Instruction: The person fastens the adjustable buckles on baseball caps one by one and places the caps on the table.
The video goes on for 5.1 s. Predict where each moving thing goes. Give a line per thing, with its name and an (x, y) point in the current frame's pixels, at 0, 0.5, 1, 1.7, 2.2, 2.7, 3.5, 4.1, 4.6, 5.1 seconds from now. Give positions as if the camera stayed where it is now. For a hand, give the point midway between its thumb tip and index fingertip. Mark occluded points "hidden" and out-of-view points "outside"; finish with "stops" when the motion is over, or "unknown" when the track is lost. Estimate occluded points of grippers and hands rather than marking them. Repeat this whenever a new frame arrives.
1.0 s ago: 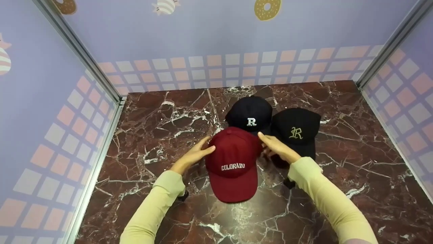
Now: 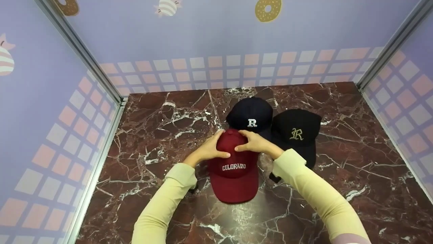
red COLORADO baseball cap: (233, 165) (234, 170) (234, 173) (235, 179) (234, 179) (234, 178) (235, 179) (235, 175) stops
left hand: (224, 139) (227, 142) (227, 147) (228, 153) (227, 150) (211, 158) (214, 159) (214, 150) (214, 143) unknown
right hand: (235, 137) (233, 142) (234, 146) (235, 151) (243, 145) (251, 149) (252, 156) (253, 147) (252, 138) (247, 137)

